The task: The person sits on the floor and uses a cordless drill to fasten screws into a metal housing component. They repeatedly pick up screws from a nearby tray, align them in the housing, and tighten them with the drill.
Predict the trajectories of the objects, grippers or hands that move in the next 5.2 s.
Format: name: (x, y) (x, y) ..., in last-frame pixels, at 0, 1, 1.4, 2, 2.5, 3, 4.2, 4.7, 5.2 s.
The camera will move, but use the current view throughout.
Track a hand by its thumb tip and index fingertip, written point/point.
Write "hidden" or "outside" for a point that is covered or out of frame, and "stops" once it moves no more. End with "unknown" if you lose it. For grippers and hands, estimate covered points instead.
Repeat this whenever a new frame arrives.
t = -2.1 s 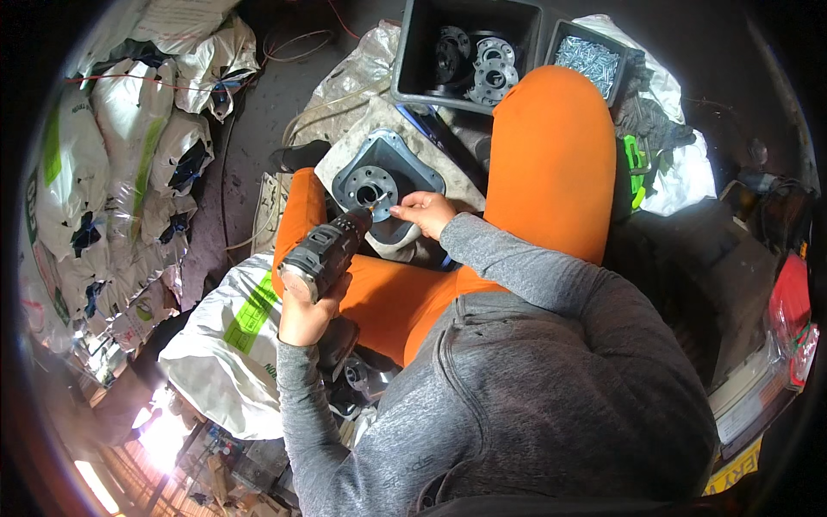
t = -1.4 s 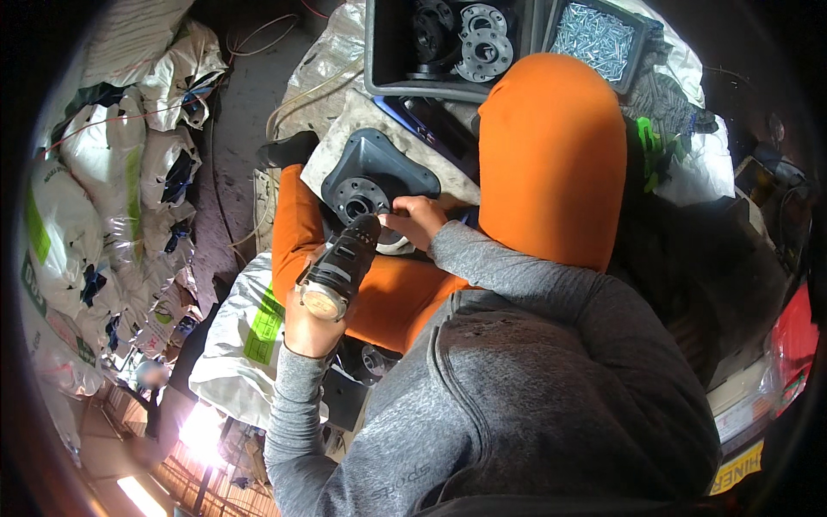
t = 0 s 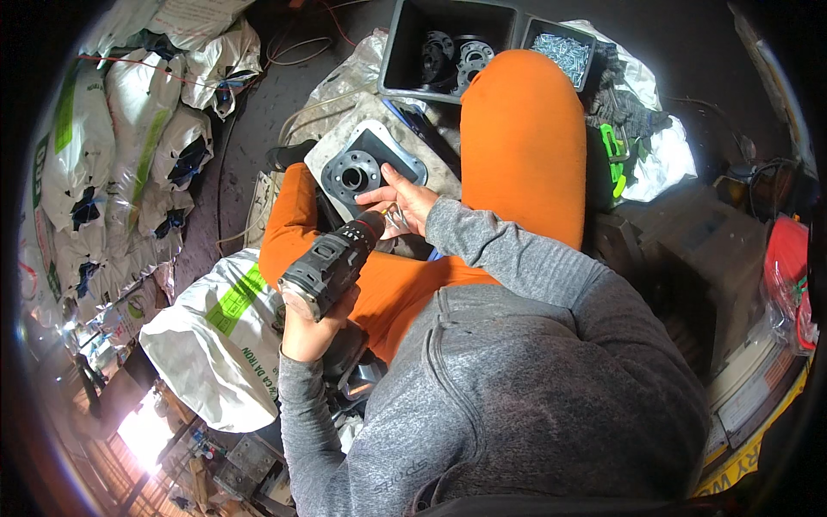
grey cordless drill: (331, 265) (314, 280) (321, 265) (286, 231) (295, 215) (301, 217) (380, 309) stops
black square horn-shaped housing: (371, 172) (370, 170) (370, 170) (370, 172) (371, 171) (370, 167) (259, 286) (312, 253) hidden
left hand: (353, 294)/(343, 275) (331, 298)/(321, 266) (328, 280)/(325, 247) (300, 247)/(295, 231) (305, 231)/(301, 217) (298, 228)/(302, 203) (294, 315)/(284, 301) (320, 270)/(315, 280) (209, 323)/(205, 323)
right hand: (387, 164)/(360, 204) (373, 200)/(373, 211) (379, 191)/(381, 207) (377, 188)/(387, 185) (376, 191)/(383, 182) (373, 189)/(382, 172) (264, 226)/(275, 230) (355, 109)/(350, 111) (486, 76)/(480, 79)

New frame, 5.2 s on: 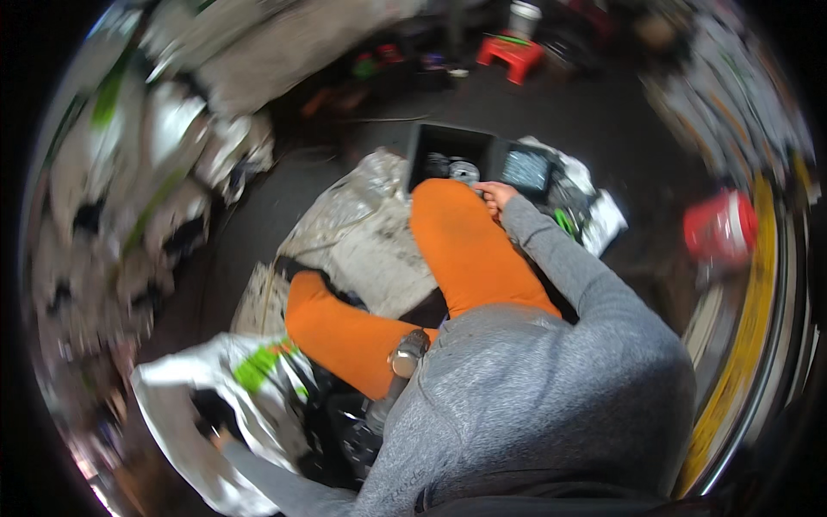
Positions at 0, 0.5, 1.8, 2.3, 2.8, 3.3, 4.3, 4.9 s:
grey cordless drill: (403, 362) (403, 362) (403, 362) (403, 362) (417, 380) (367, 392) (371, 384) (345, 375)
round black flange with holes: hidden (466, 182) (401, 230) (395, 273) (384, 286) stops
handful of silver screws: hidden hidden hidden hidden hidden (414, 275) (405, 318) hidden
left hand: (198, 402)/(191, 403) (195, 389)/(175, 383) (350, 262)/(332, 266) (388, 295)/(366, 272) (424, 411)/(398, 381) (393, 397)/(361, 374) (398, 393)/(365, 371) (375, 379)/(355, 366)
right hand: (480, 185)/(476, 188) (472, 188)/(474, 182) (411, 221)/(415, 205) (397, 270)/(405, 245) (382, 284)/(384, 258) (397, 259)/(384, 267) (406, 310)/(399, 313) (406, 286)/(406, 290)

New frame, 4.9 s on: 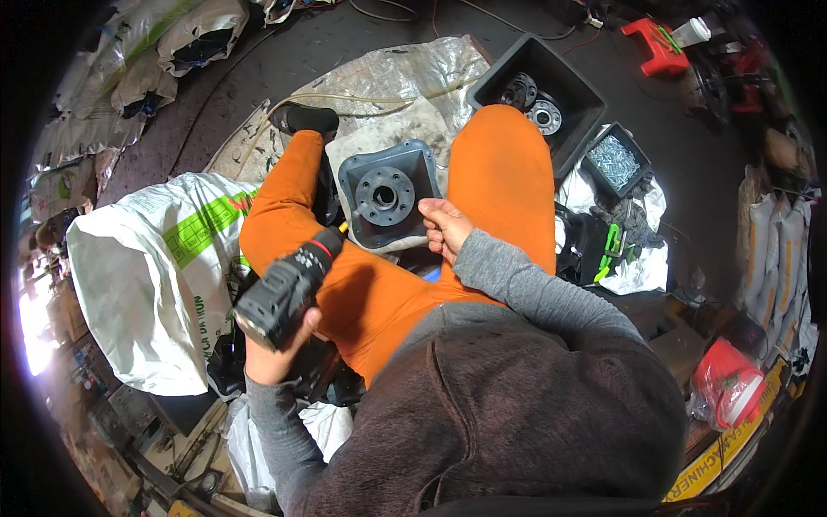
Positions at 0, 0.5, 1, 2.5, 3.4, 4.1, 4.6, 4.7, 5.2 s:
grey cordless drill: (288, 291) (296, 225) (287, 211) (307, 220) (274, 249) (310, 308) (337, 315) stops
handful of silver screws: hidden hidden hidden hidden hidden (431, 190) (422, 235) (419, 235) (408, 240)
left hand: (320, 316)/(305, 287) (320, 250)/(309, 226) (313, 233)/(304, 218) (340, 240)/(324, 224) (294, 279)/(286, 245) (337, 332)/(318, 294) (369, 347)/(346, 296) (371, 348)/(352, 300) (367, 345)/(346, 293)
right hand: (416, 205)/(413, 207) (394, 190)/(396, 197) (385, 180)/(390, 190) (383, 192)/(395, 193) (386, 170)/(397, 180) (426, 170)/(419, 162) (423, 222)/(409, 203) (422, 222)/(412, 205) (413, 227)/(407, 215)

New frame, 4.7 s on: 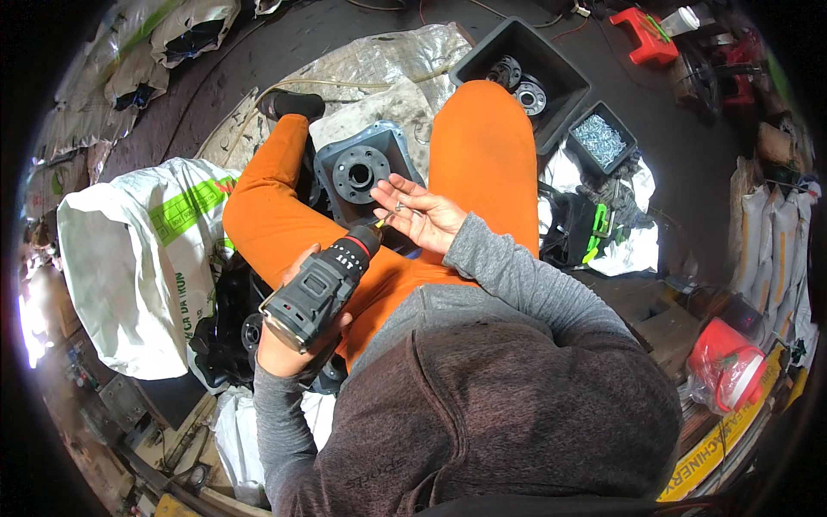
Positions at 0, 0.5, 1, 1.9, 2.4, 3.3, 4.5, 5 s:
grey cordless drill: (320, 288) (318, 285) (332, 294) (291, 238) (296, 232) (299, 228) (303, 259) (315, 265)
handful of silver screws: (399, 208) (388, 213) (384, 215) hidden hidden hidden (396, 212) (397, 217)
left hand: (347, 319)/(327, 268) (343, 317)/(321, 262) (342, 318)/(323, 253) (303, 264)/(300, 237) (310, 263)/(303, 228) (309, 257)/(302, 227) (327, 285)/(315, 256) (336, 301)/(325, 260)
right hand: (401, 195)/(392, 179) (392, 200)/(387, 188) (386, 203)/(382, 195) (383, 180)/(385, 184) (380, 182)/(379, 188) (380, 182)/(379, 189) (402, 200)/(397, 171) (397, 224)/(377, 181)

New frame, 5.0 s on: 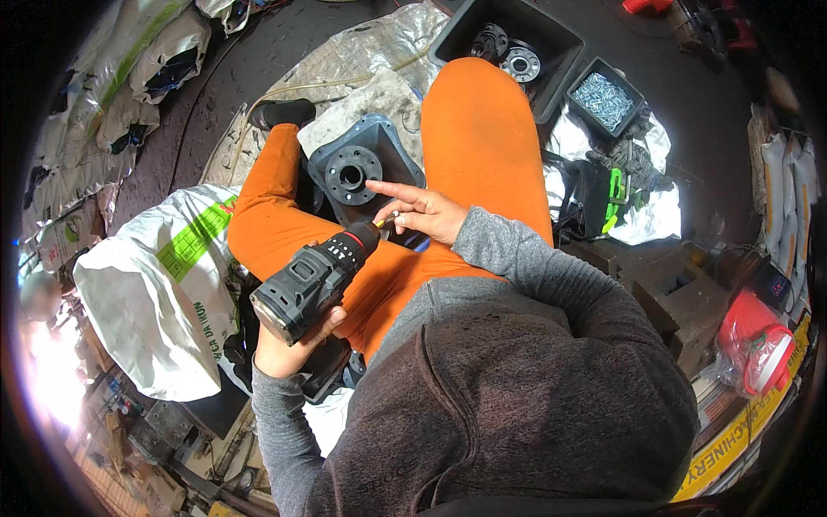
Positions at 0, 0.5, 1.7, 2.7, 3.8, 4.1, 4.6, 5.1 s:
grey cordless drill: (314, 282) (312, 288) (330, 213) (334, 282) (314, 288) (336, 279) (314, 242) (300, 191)
round black flange with holes: (353, 174) (353, 174) (345, 192) (354, 174) (354, 174) (354, 174) (353, 177) (352, 184)
handful of silver screws: (394, 216) (391, 235) hidden (403, 224) (384, 216) (379, 205) hidden hidden
left hand: (339, 313)/(323, 276) (338, 331)/(321, 266) (340, 248)/(334, 210) (353, 309)/(347, 284) (339, 315)/(329, 294) (347, 305)/(332, 260) (337, 274)/(323, 236) (314, 229)/(308, 203)
right hand: (396, 223)/(368, 183) (401, 238)/(354, 204) (360, 212)/(358, 218) (407, 169)/(385, 193) (383, 199)/(378, 214) (380, 195)/(372, 204) (382, 182)/(377, 189) (362, 176)/(360, 164)

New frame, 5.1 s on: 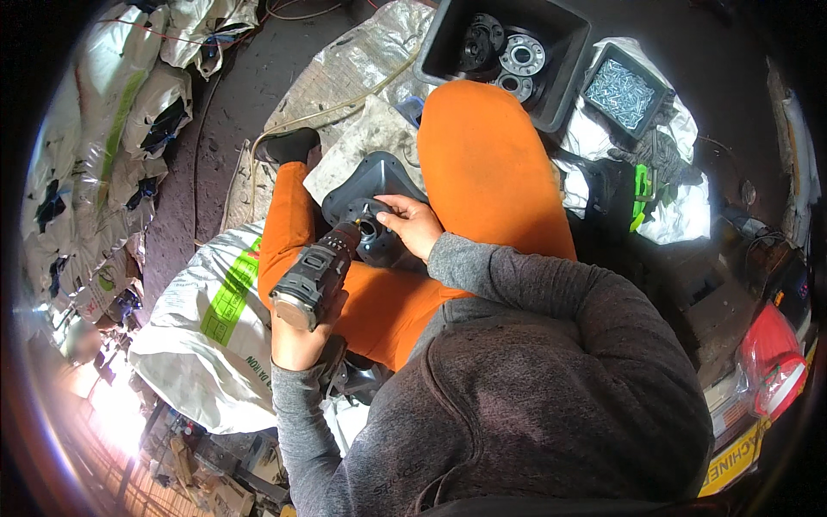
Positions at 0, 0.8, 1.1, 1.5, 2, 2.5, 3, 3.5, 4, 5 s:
grey cordless drill: (315, 275) (313, 278) (317, 281) (321, 276) (398, 306) stops
black square horn-shaped housing: (371, 203) (375, 201) (374, 200) (373, 201) (379, 208) (236, 360) (307, 274) (247, 386) hidden hidden
round black flange with holes: (368, 225) (372, 232) (372, 233) (373, 232) (374, 206) (253, 315) hidden hidden hidden hidden
left hand: (338, 300)/(327, 275) (329, 300)/(324, 275) (327, 299)/(324, 267) (328, 299)/(326, 264) (393, 349)/(366, 305) (261, 363)/(256, 343) (292, 284)/(287, 283) (289, 362)/(278, 353) (281, 346)/(275, 339) (281, 327)/(269, 322)
right hand: (376, 217)/(372, 201) (379, 225)/(373, 205) (381, 226)/(373, 205) (382, 228)/(373, 208) (387, 198)/(381, 178) (252, 299)/(233, 270) (304, 270)/(311, 286) (289, 321)/(308, 323) (291, 317)/(301, 314) (285, 297)/(307, 314)

